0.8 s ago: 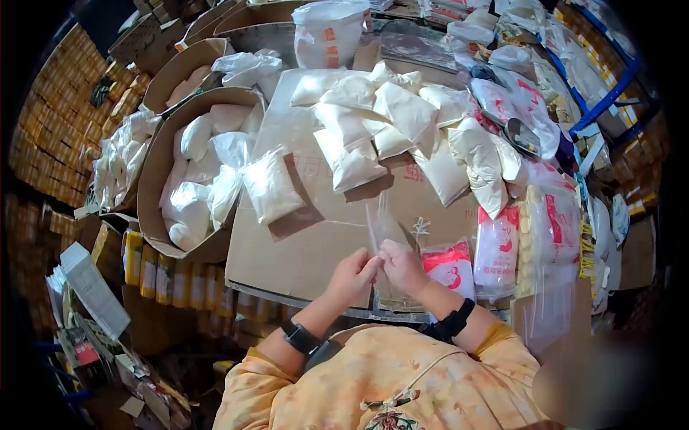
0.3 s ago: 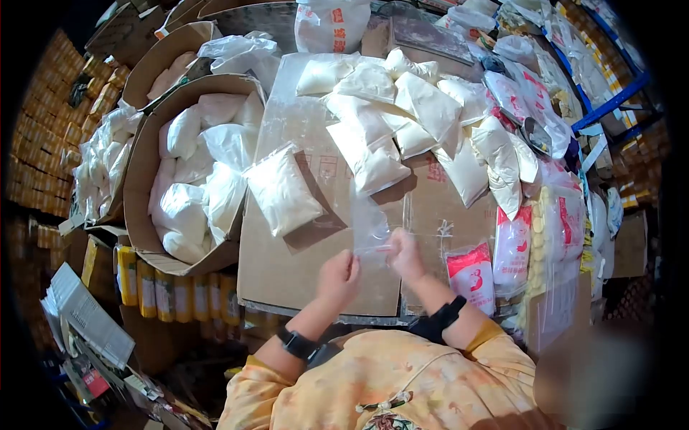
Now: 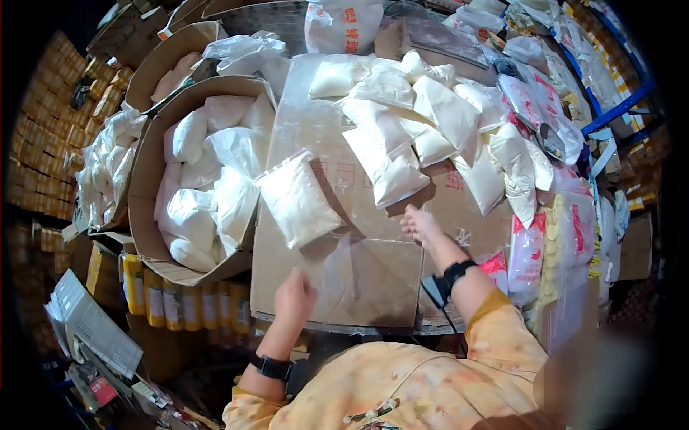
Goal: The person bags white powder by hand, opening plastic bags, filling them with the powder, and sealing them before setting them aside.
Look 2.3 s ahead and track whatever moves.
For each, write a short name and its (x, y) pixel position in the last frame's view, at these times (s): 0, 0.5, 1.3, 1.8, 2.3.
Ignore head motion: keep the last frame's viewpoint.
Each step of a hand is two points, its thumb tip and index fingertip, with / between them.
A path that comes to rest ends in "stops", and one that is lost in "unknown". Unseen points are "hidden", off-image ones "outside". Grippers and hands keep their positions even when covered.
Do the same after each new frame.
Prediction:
empty clear plastic bag: (336, 271) (312, 276) (369, 244) (429, 241) (389, 241)
filled bag of white powder: (391, 172) (429, 196) (439, 283) (482, 293) (441, 288)
left hand: (308, 285)/(305, 282) (277, 293)/(278, 272) (367, 249)/(363, 244) (439, 257)/(433, 255) (418, 259)/(420, 246)
right hand: (404, 204)/(401, 217) (456, 186)/(448, 184) (445, 272)/(450, 271) (482, 291)/(481, 298) (450, 262)/(448, 263)

